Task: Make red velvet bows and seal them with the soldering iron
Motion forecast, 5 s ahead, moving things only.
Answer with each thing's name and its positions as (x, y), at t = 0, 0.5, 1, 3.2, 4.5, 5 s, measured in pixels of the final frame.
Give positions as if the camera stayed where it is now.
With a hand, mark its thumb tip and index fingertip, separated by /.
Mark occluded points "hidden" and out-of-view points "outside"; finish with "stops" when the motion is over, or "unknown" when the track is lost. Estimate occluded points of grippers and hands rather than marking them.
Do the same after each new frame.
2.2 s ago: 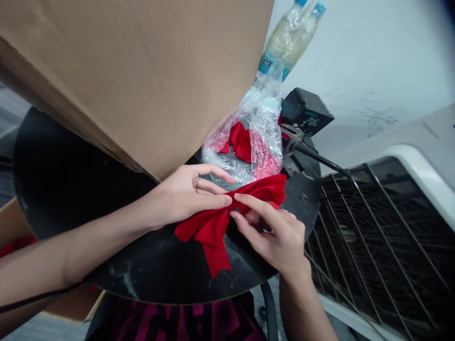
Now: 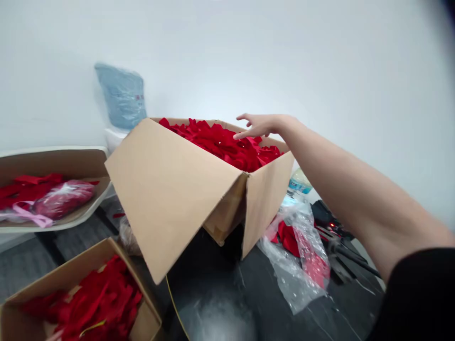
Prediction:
bunch of red velvet bows: hidden (224, 144) (245, 114) (223, 289) (229, 282) (234, 293)
right hand: (235, 140)/(239, 120) (223, 146)/(217, 137) (246, 102)/(249, 107) (229, 338)/(213, 303) (325, 291)/(312, 280) unknown

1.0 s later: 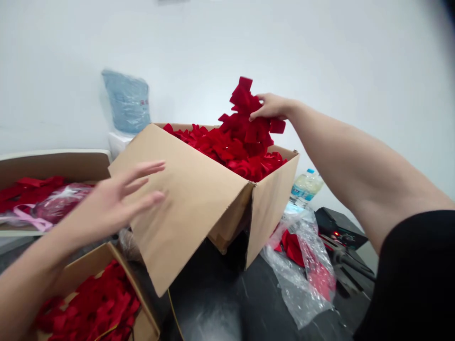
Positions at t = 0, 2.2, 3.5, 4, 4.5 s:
bunch of red velvet bows: (249, 121) (227, 302) (234, 294) (239, 308) (229, 287)
right hand: (250, 111)/(253, 115) outside/(217, 317) (334, 307)/(320, 295) unknown

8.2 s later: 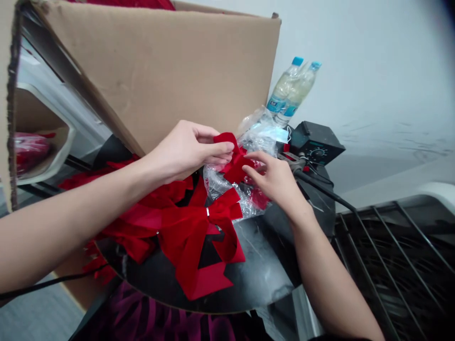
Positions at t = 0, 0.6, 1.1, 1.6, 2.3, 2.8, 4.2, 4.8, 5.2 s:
red velvet bow: (208, 216) (208, 216) (208, 216) (208, 216) (220, 224) (220, 221) (213, 223) stops
short red velvet strip: (230, 153) (227, 202) (212, 213) (220, 211) (222, 217) (222, 213) (215, 219) stops
left hand: (240, 143)/(236, 151) (221, 206)/(229, 199) (213, 224)/(220, 194) (219, 221)/(217, 216) (219, 220)/(219, 214) (217, 217)/(220, 211) (209, 228)/(205, 217) (210, 227)/(191, 226) (211, 228)/(194, 223)
right hand: (246, 164)/(245, 159) (238, 211)/(242, 201) (218, 233)/(223, 221) (227, 229)/(233, 217) (226, 230)/(232, 226) (232, 219)/(236, 224) (216, 227)/(225, 232) (217, 225)/(229, 232) (218, 227)/(230, 232)

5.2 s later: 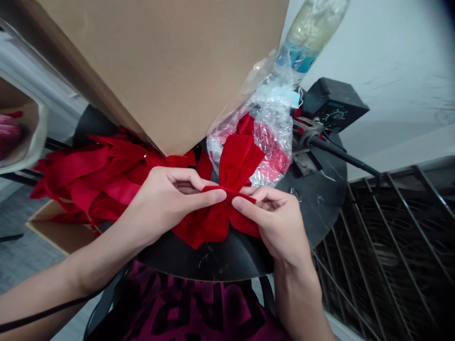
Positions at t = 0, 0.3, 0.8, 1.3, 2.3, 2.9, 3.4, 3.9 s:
red velvet bow: (229, 195) (229, 193) (231, 193) (234, 200) (229, 211) (231, 217) (225, 190) (225, 211)
short red velvet strip: (229, 192) (229, 190) (232, 190) (235, 199) hidden hidden (234, 202) (230, 229)
left hand: (226, 203)/(206, 199) (225, 196)/(208, 196) (230, 199)/(209, 200) (231, 209)/(213, 195) (224, 184)/(213, 203) (236, 219)/(225, 208) (223, 189)/(213, 188) (229, 209)/(205, 215)
right hand: (233, 202)/(246, 206) (234, 198)/(247, 208) (238, 198)/(250, 206) (240, 207)/(256, 213) (241, 230)/(240, 244) (234, 245)/(288, 203) outside/(246, 294) (255, 200)/(274, 190)

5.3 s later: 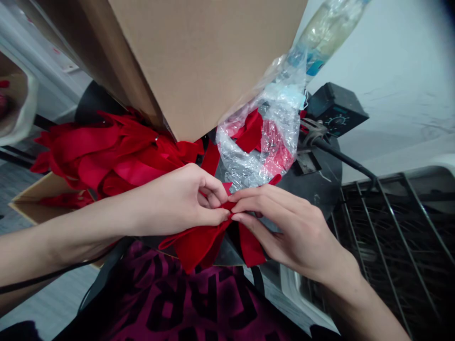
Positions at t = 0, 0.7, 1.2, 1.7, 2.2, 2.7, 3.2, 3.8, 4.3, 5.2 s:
red velvet bow: (229, 210) (237, 189) (256, 169) (254, 184) (237, 181) (238, 179) (232, 174) (230, 160) (232, 158) (247, 164)
short red velvet strip: (229, 203) hidden hidden hidden hidden hidden hidden (234, 166) (234, 164) (247, 167)
left hand: (234, 215)/(232, 222) (235, 208)/(239, 183) (229, 184)/(226, 180) (225, 190)/(237, 146) (242, 190)/(239, 175) (235, 190)/(241, 174) (238, 190)/(230, 174) (238, 162)/(229, 152) (239, 163)/(231, 151) (248, 163)/(252, 160)
right hand: (244, 218)/(232, 218) (246, 190)/(240, 183) (265, 172)/(265, 164) (256, 187)/(253, 181) (277, 192)/(282, 191) (251, 191)/(251, 185) (251, 191)/(241, 185) (239, 185)/(231, 174) (241, 182)/(232, 179) (245, 178)/(238, 183)

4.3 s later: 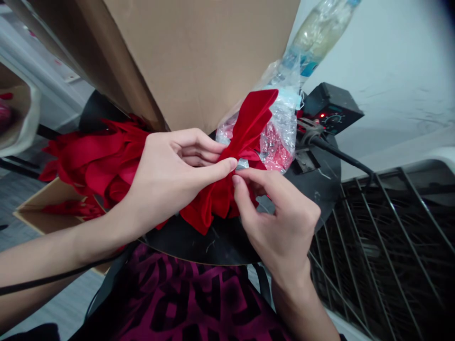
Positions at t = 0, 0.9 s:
red velvet bow: (233, 159) (247, 165)
short red velvet strip: (235, 165) (248, 167)
left hand: (239, 164)/(232, 152) (249, 164)/(252, 160)

